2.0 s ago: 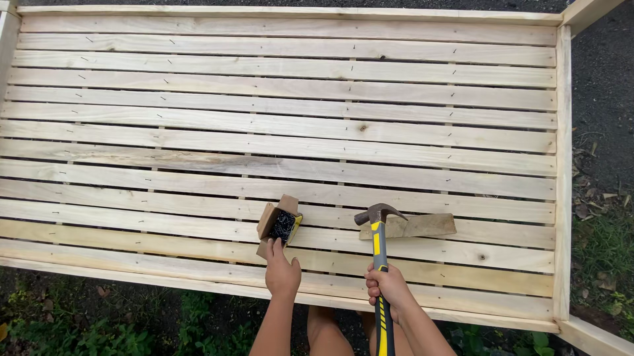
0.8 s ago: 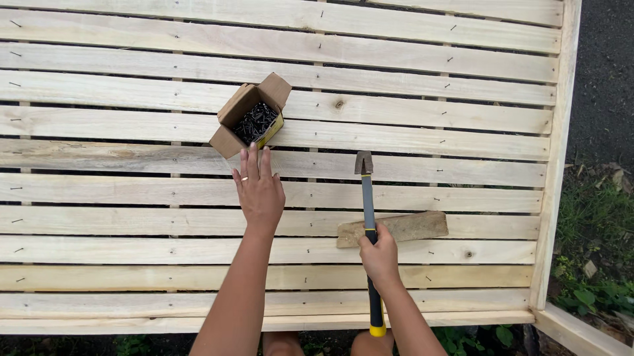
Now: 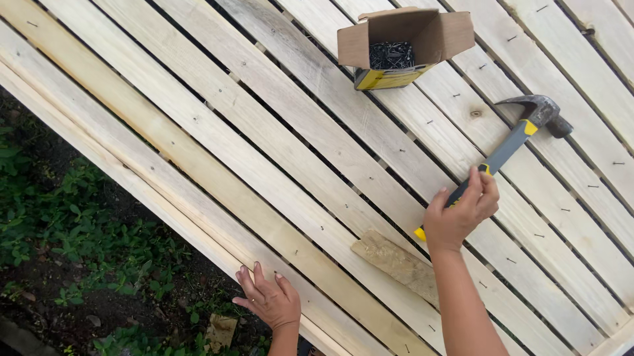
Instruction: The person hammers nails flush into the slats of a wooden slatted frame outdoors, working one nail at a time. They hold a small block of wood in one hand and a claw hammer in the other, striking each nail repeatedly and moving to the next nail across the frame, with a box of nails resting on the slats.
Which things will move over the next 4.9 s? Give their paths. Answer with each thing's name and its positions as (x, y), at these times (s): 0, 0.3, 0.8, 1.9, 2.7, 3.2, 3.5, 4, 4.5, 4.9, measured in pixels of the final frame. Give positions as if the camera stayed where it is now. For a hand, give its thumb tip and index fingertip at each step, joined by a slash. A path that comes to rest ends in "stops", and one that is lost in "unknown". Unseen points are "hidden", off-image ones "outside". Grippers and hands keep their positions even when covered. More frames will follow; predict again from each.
claw hammer with yellow and gray handle: (500, 158) (488, 147) stops
tapered wooden block: (401, 266) (401, 266) (401, 266) (381, 235) (366, 183) (364, 182) (354, 188) (346, 221) (327, 286) (297, 312)
left hand: (275, 266)/(248, 253) (266, 267)/(232, 272) (271, 255)/(240, 254) (328, 236)/(303, 219) (351, 227)/(314, 220) (348, 224)/(321, 208) (333, 222)/(304, 206) (318, 243)/(286, 230) (299, 276)/(273, 254) (309, 285)/(264, 272)
right hand: (440, 184)/(468, 161) (326, 263)/(318, 236) (330, 250)/(323, 224) (386, 240)/(380, 206) (379, 207)/(385, 178) (378, 204)/(385, 170) (363, 202)/(369, 167) (353, 225)/(349, 188) (311, 259)/(304, 235) (274, 260)/(272, 235)

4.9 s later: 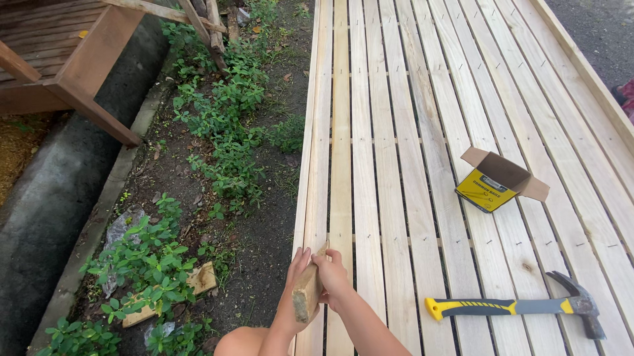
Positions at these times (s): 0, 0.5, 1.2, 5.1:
claw hammer with yellow and gray handle: (527, 307) (527, 307) (538, 294) (399, 323)
tapered wooden block: (308, 287) (343, 289) (314, 276) (340, 275)
left hand: (316, 298)/(312, 251) (349, 297)/(345, 264) (329, 279)/(321, 251) (353, 285)/(334, 256)
right hand: (319, 256)/(326, 250) (425, 269)/(448, 266) (494, 266)/(499, 273) (384, 337)/(390, 344)

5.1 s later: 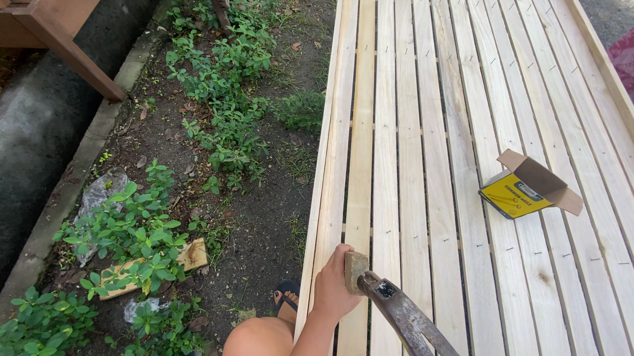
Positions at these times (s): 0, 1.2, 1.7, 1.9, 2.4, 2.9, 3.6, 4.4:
claw hammer with yellow and gray handle: (411, 324) (384, 253) (394, 244) (381, 259) (378, 251) (384, 255) (366, 243) (348, 246)
tapered wooden block: (355, 271) (346, 277) (346, 277) (345, 278) (342, 276) (341, 271) (284, 241) (300, 262)
left hand: (367, 282)/(351, 252) (354, 283)/(346, 254) (352, 280)/(346, 253) (352, 282)/(345, 254) (349, 278)/(343, 252) (348, 273)/(342, 248) (304, 240)/(290, 218) (315, 263)/(304, 242)
right hand: (391, 336)/(395, 343) (383, 270)/(393, 279) (387, 255)/(396, 265) (381, 263)/(392, 271) (375, 263)/(386, 275) (376, 259)/(384, 275) (362, 252)/(372, 266) (346, 248)/(357, 258)

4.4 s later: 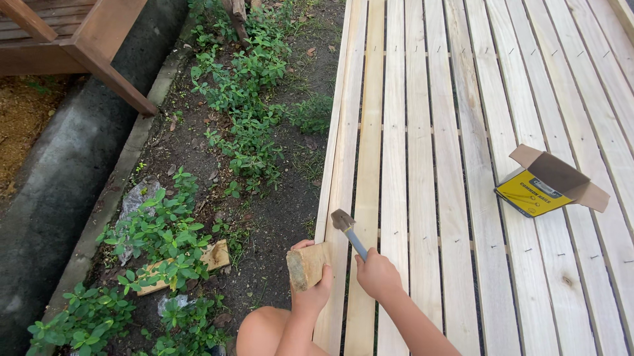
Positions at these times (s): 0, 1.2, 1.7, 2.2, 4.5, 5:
claw hammer with yellow and gray handle: (359, 247) (426, 298) (425, 307) (465, 309) outside outside
tapered wooden block: (309, 263) (333, 276) (366, 280) (377, 297) (437, 305) (440, 324)
left hand: (324, 265)/(312, 244) (346, 273)/(332, 252) (376, 282)/(365, 258) (390, 294)/(376, 270) (441, 351)/(441, 299) outside/(439, 305)
right hand: (356, 249)/(368, 260) (418, 302)/(423, 320) (419, 311)/(427, 326) (458, 308)/(456, 328) outside outside

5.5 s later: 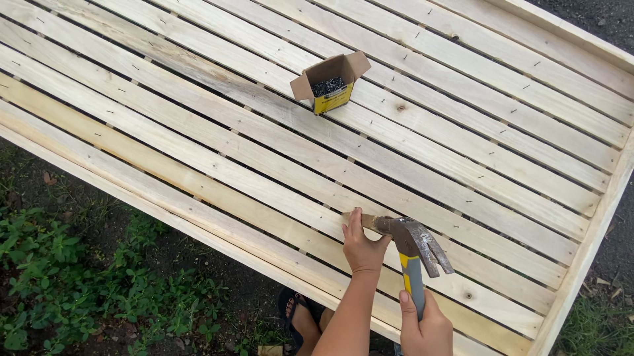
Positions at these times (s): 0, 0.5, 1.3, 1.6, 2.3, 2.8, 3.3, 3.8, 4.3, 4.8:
claw hammer with yellow and gray handle: (414, 282) (425, 308) (397, 315) (391, 313) (340, 350) (334, 298) (339, 296) (328, 290) (326, 285) (335, 268)
tapered wooden block: (371, 222) (376, 227) (368, 239) (366, 240) (368, 247) stops
left hand: (394, 227)/(358, 200) (397, 235)/(359, 206) (363, 262)/(365, 226) (365, 243)/(372, 230) (306, 199)/(302, 176) (318, 200)/(318, 177) (322, 199)/(322, 174) stops
right hand: (407, 298)/(413, 299) (408, 309)/(411, 316) (383, 319)/(378, 333) (384, 323)/(382, 339) (325, 347)/(330, 350) (325, 299)/(329, 304) (328, 294)/(325, 305) (321, 282)/(323, 285) (322, 280)/(323, 285) (325, 274)/(326, 286)

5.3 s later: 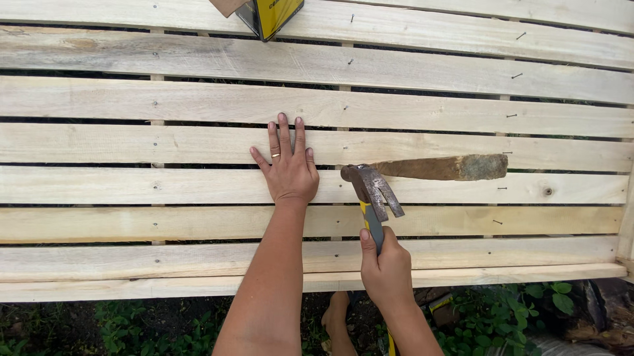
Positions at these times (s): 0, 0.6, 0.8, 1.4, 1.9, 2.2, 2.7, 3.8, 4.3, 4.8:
claw hammer with yellow and gray handle: (373, 225) (362, 229) (374, 241) (392, 265) (423, 250) (419, 214) (435, 189) (444, 180) (435, 171) (438, 180)
tapered wooden block: (443, 168) (443, 168) (443, 168) (443, 168) (443, 168) (443, 168) (450, 170) (508, 196) (437, 195) (401, 236)
left hand: (307, 147)/(299, 113) (306, 147)/(299, 114) (303, 146)/(297, 113) (303, 150)/(292, 119) (304, 153)/(291, 121) (304, 164)/(276, 139) (387, 170)/(407, 177) (420, 196)/(451, 199) (362, 185)/(402, 186) (341, 207)/(369, 217)
right hand: (363, 236)/(366, 243) (355, 235)/(362, 247) (367, 250)/(373, 257) (384, 270)/(386, 275) (414, 240)/(407, 248) (408, 228)/(402, 235) (423, 184)/(421, 220) (433, 174)/(439, 208) (424, 166)/(430, 198) (427, 173)/(434, 204)

